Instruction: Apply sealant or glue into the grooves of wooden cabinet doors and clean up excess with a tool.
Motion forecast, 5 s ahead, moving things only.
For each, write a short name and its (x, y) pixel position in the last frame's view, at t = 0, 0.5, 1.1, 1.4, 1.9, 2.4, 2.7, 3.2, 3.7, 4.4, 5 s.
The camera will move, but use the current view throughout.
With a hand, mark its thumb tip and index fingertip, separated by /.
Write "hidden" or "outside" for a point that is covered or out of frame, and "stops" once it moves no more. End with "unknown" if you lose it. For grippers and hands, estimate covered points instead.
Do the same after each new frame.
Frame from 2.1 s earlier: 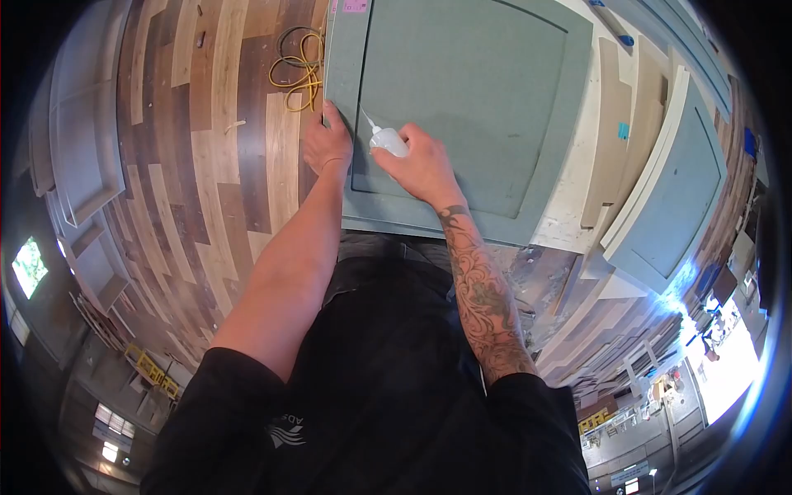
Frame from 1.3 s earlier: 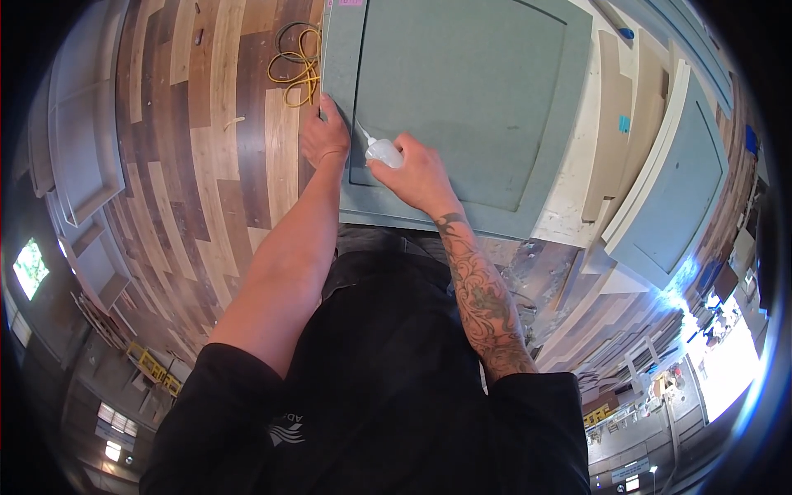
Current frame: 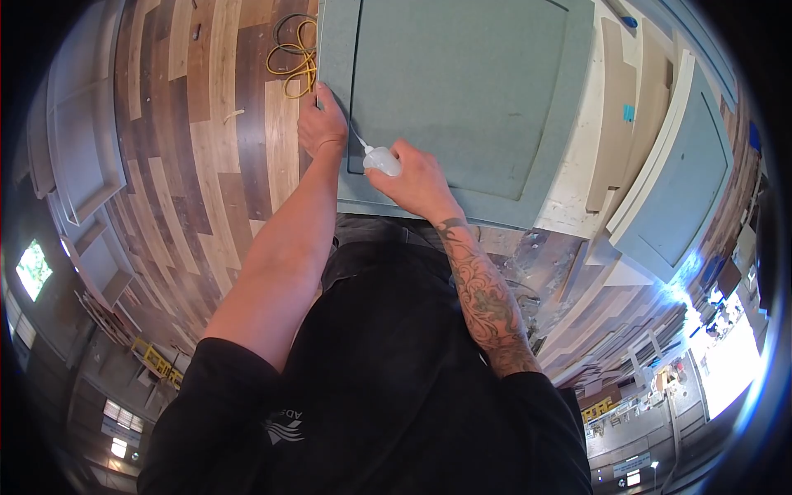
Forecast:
white squeeze glue bottle: (382, 161) (380, 170) (379, 181) (379, 185) (381, 189) (385, 192) (388, 191) (392, 188) (391, 181) (395, 175) (402, 175)
right hand: (372, 173)/(394, 162) (371, 180)/(391, 170) (371, 192)/(391, 179) (372, 197)/(392, 182) (374, 201)/(394, 185) (379, 205)/(398, 189) (383, 204)/(402, 188) (390, 203)/(404, 182) (395, 195)/(406, 178) (400, 191)/(408, 168) (406, 190)/(413, 169)

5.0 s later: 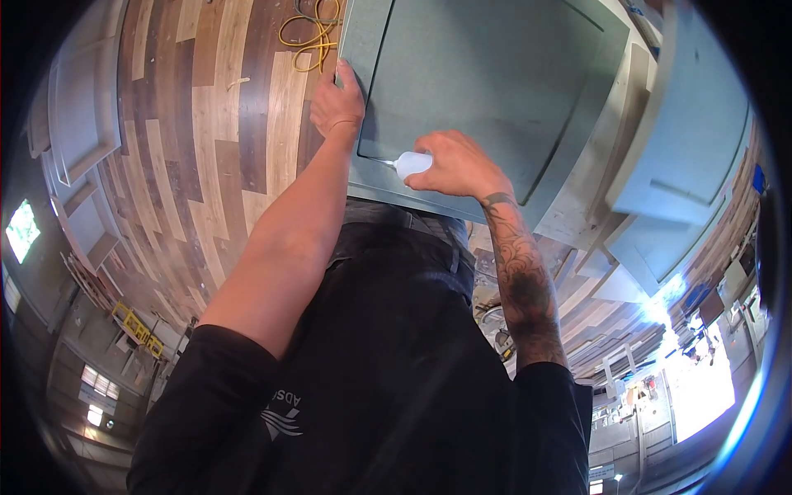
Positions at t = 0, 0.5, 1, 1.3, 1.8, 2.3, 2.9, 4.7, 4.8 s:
white squeeze glue bottle: (413, 165) (421, 164) (429, 163) (434, 164) (443, 166) (442, 166) hidden (467, 174) (468, 174)
right hand: (417, 181)/(425, 160) (427, 176)/(434, 162) (435, 179)/(440, 159) (440, 179)/(443, 159) (447, 182)/(452, 161) (445, 181)/(449, 161) unknown

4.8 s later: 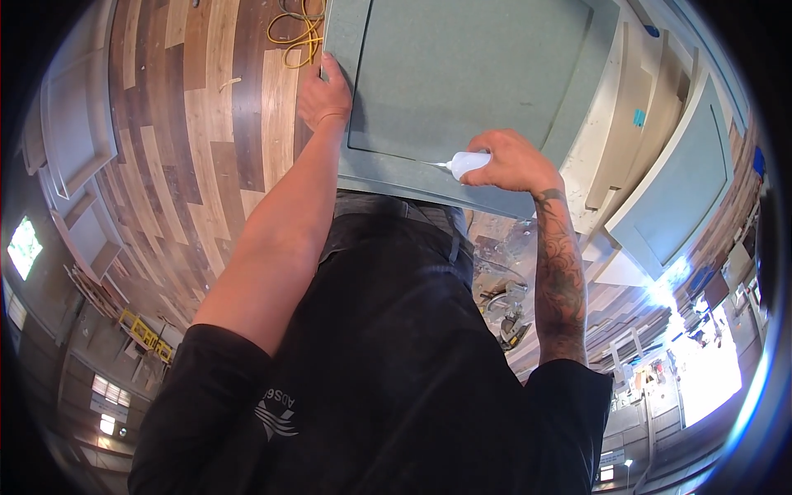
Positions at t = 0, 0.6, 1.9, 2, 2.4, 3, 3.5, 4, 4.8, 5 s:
white squeeze glue bottle: (468, 163) hidden (500, 174) (501, 176) (506, 177) (515, 180) (527, 184) (531, 187) (542, 188) (543, 187)

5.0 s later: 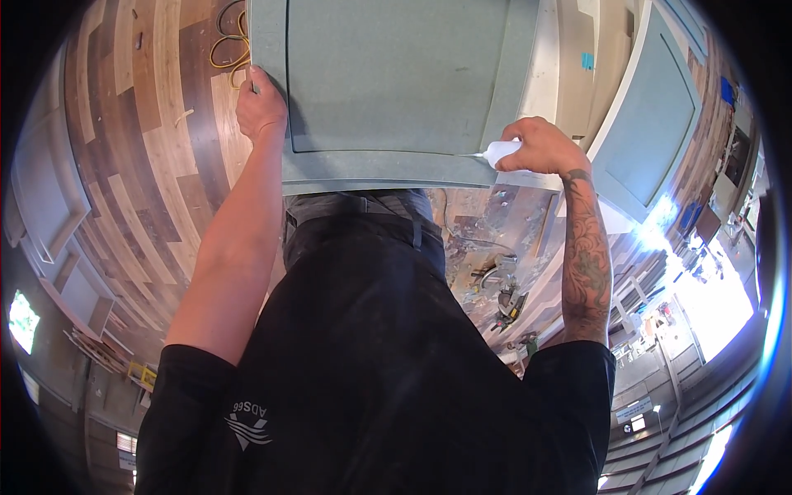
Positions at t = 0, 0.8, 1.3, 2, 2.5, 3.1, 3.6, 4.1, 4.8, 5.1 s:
white squeeze glue bottle: (501, 152) (506, 151) (507, 149) (508, 149) (507, 189) (418, 116) (417, 116) (417, 119) (426, 117) (427, 113)
left hand: (257, 65)/(254, 79) (257, 65)/(256, 80) (257, 64)/(255, 78) (259, 62)/(257, 75) (304, 98)/(284, 74) (426, 145)/(426, 109) (410, 136)/(420, 106) (408, 136)/(419, 107) (417, 133)/(426, 107) (419, 130)/(426, 104)
right hand: (506, 165)/(509, 146) (514, 166)/(516, 143) (517, 165)/(517, 143) (522, 168)/(522, 147) (503, 207)/(510, 173) (463, 156)/(477, 133) (495, 142)/(502, 133) (494, 144)/(500, 134) unknown

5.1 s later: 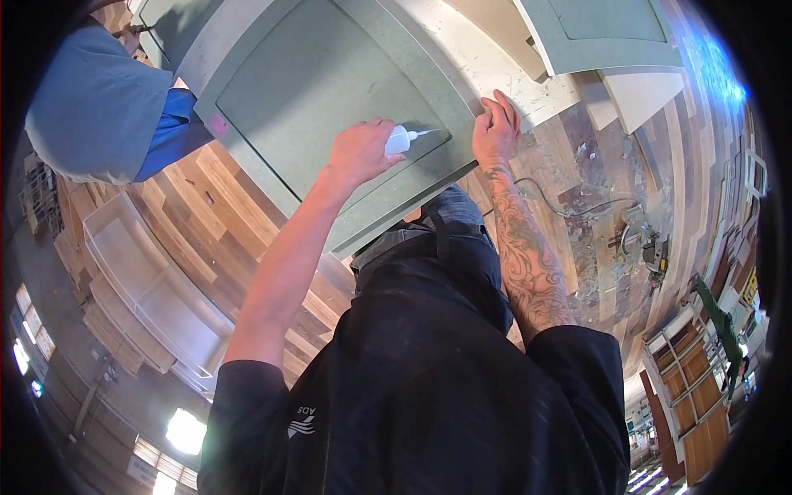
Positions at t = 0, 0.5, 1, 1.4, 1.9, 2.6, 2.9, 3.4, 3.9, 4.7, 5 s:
white squeeze glue bottle: (395, 140) (393, 134) (391, 129) (391, 125) (388, 122) (381, 113) (377, 110) (376, 106) (374, 101) (375, 97) (375, 94)
left hand: (400, 157)/(389, 134) (399, 151)/(386, 128) (398, 146)/(383, 124) (398, 143)/(382, 121) (395, 141)/(378, 119) (389, 131)/(372, 110) (386, 128)/(369, 107) (384, 123)/(367, 102) (381, 119)/(364, 97) stops

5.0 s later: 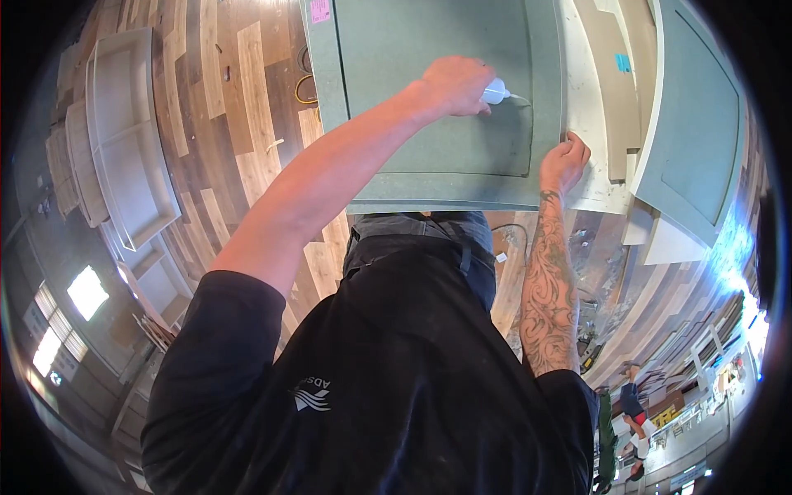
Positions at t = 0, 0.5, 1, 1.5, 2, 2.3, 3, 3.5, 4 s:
white squeeze glue bottle: (493, 90) (494, 86) (498, 78) (497, 72) (498, 66) (498, 63) (498, 54) (495, 44) (495, 40)
left hand: (484, 111)/(481, 85) (487, 106)/(484, 82) (488, 98)/(486, 77) (488, 91)/(485, 72) (489, 87)/(485, 68) (489, 86)/(483, 64) (489, 77)/(483, 55) (488, 68)/(482, 47) (485, 59)/(481, 44)

